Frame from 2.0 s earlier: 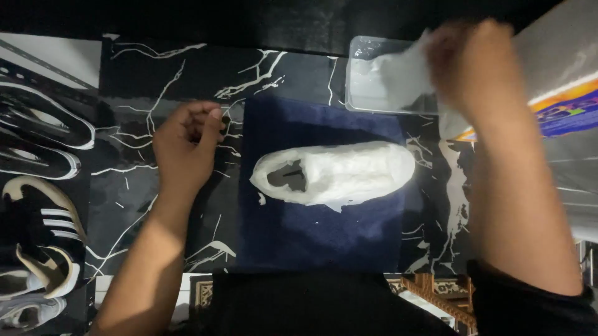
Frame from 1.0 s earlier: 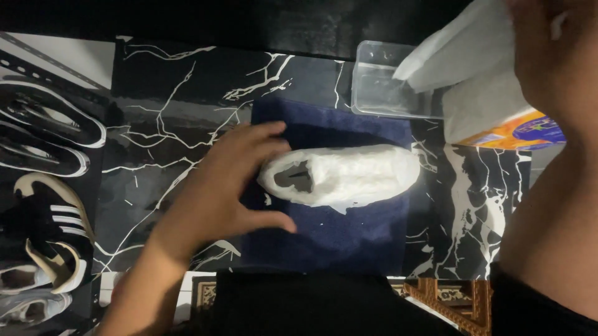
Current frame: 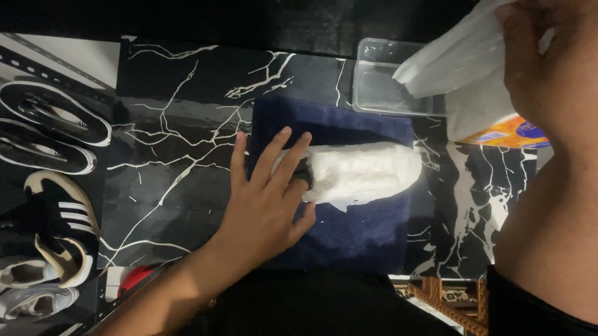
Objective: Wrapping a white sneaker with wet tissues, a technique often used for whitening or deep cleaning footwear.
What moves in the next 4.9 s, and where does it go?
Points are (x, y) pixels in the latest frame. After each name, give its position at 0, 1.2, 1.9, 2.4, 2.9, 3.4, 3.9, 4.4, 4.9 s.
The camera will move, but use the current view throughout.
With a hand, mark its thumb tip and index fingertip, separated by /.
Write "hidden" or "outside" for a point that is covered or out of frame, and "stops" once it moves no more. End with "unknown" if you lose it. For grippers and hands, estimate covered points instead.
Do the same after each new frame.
white tissue-wrapped sneaker: (342, 174) (345, 130) (338, 138) stops
wet white tissue sheet: (455, 56) (458, 42) (472, 38) (477, 32) (482, 28) (361, 104) (323, 130) stops
left hand: (313, 199)/(296, 196) (309, 103)/(289, 97) (422, 60)/(412, 52) (400, 39)/(378, 55) (397, 44)/(397, 45) (283, 75)/(283, 79) (267, 109)/(271, 109) stops
right hand: (515, 7)/(508, 21) outside/(532, 8) outside (579, 0)/(566, 6) unknown

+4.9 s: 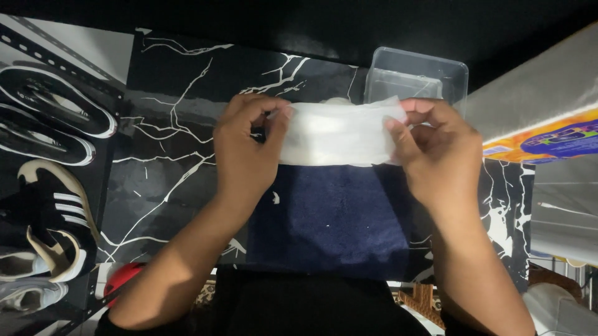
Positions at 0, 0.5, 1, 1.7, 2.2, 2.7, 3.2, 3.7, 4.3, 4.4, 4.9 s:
white tissue-wrapped sneaker: (346, 144) (346, 144) (346, 144) (346, 144) (351, 134) (350, 140) (349, 145) (351, 152) (352, 157) stops
wet white tissue sheet: (338, 133) (338, 133) (344, 132) (344, 132) (337, 134) (338, 142) (338, 151) (341, 161) (343, 170) (343, 171) (348, 173)
left hand: (287, 111)/(289, 106) (283, 110)/(281, 106) (343, 187)/(342, 123) (342, 186)/(334, 122) (334, 194)/(320, 132) (331, 212)/(331, 157) (336, 206)/(322, 150) (337, 199)/(325, 159) (320, 167)/(318, 151) (319, 159)/(316, 156) (340, 171)/(330, 148)
right hand: (389, 124)/(396, 110) (392, 122)/(412, 103) (372, 175)/(378, 140) (351, 177)/(351, 147) (345, 181)/(335, 152) (349, 182)/(349, 152) (349, 187)/(361, 149) (363, 197)/(361, 164) (371, 200)/(364, 175) (371, 200)/(364, 175) (383, 202)/(369, 180)

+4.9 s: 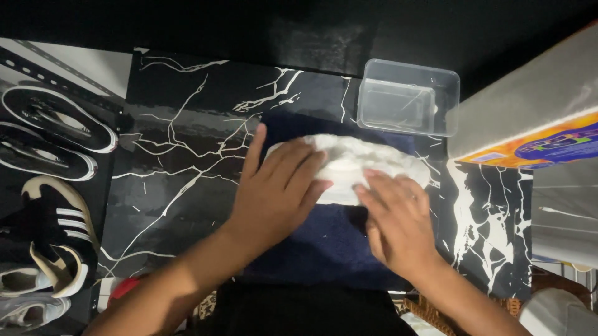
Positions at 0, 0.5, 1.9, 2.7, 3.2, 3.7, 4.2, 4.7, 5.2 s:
left hand: (331, 183)/(321, 161) (331, 186)/(321, 153) (307, 208)/(307, 128) (296, 164)/(294, 123) (336, 183)/(295, 123) (326, 184)/(291, 119) (326, 185)/(281, 118) (329, 188)/(285, 120) (324, 208)/(286, 122)
right hand: (378, 212)/(362, 190) (378, 179)/(387, 168) (313, 197)/(320, 142) (357, 164)/(372, 108) (371, 161)/(378, 108) (311, 131)/(313, 87) (285, 116)/(289, 66) (341, 156)/(361, 109) (349, 165)/(379, 118)

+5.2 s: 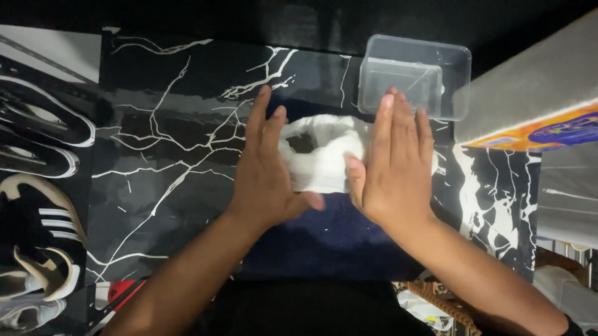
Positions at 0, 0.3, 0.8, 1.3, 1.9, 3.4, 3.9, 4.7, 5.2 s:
white tissue-wrapped sneaker: (348, 155) (348, 151) (349, 149) (349, 148) (345, 151) (358, 164) (357, 176) (346, 177) (339, 176)
left hand: (327, 204)/(281, 110) (334, 182)/(280, 104) (336, 190)/(282, 101) (330, 195)/(282, 100) (294, 187)/(284, 105) (322, 207)/(307, 135) (322, 247)/(317, 171) (305, 211)/(272, 135) (304, 211)/(261, 135)
right hand: (353, 156)/(386, 102) (347, 175)/(390, 103) (331, 188)/(385, 118) (335, 186)/(379, 125) (334, 196)/(370, 129) (443, 185)/(453, 159) (395, 208)/(392, 185) (346, 206)/(406, 156) (326, 207)/(379, 166)

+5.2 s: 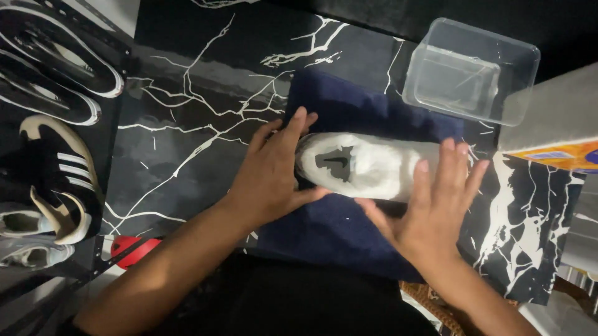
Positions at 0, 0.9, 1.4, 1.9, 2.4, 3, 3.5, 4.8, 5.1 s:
white tissue-wrapped sneaker: (376, 168) (382, 169) (377, 167) (382, 172) (384, 175) (383, 173) (336, 196) (279, 116) (279, 117)
left hand: (329, 198)/(301, 112) (280, 167)/(290, 114) (278, 167)/(284, 108) (322, 209)/(305, 120) (314, 186)/(313, 133) (311, 196)/(314, 143) (271, 228)/(242, 172) (276, 185)/(221, 159) (278, 185)/(223, 168)
right hand: (354, 198)/(428, 164) (510, 179)/(490, 167) (514, 178)/(496, 161) (504, 177)/(496, 175) (544, 175)/(516, 177) (525, 172)/(495, 157) (499, 163)/(469, 138) (370, 14)/(346, 21) (393, 49)/(379, 46)

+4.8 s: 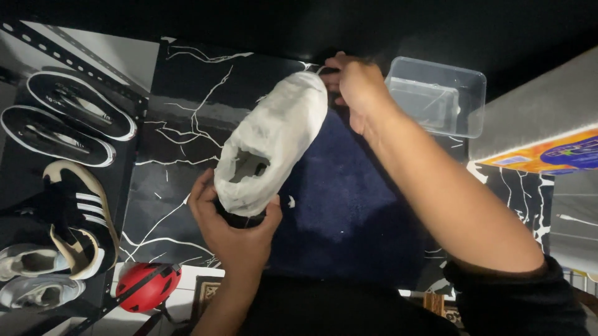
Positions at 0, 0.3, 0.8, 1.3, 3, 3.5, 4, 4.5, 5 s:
white tissue-wrapped sneaker: (273, 142) (272, 142) (285, 143) (320, 144) stops
dry white tissue sheet: hidden hidden hidden hidden hidden hidden hidden (426, 268) (367, 213)
left hand: (272, 199)/(224, 179) (274, 199)/(227, 186) (288, 208)/(243, 194) (295, 247)/(245, 201) (268, 174)/(270, 167) (248, 175)/(247, 163) (316, 257)/(316, 248) outside/(377, 222) (340, 223)/(332, 210)
right hand: (341, 56)/(323, 62) (359, 81)/(349, 80) (329, 179)/(301, 172) (374, 182)/(348, 166) (414, 228)/(407, 200) unknown

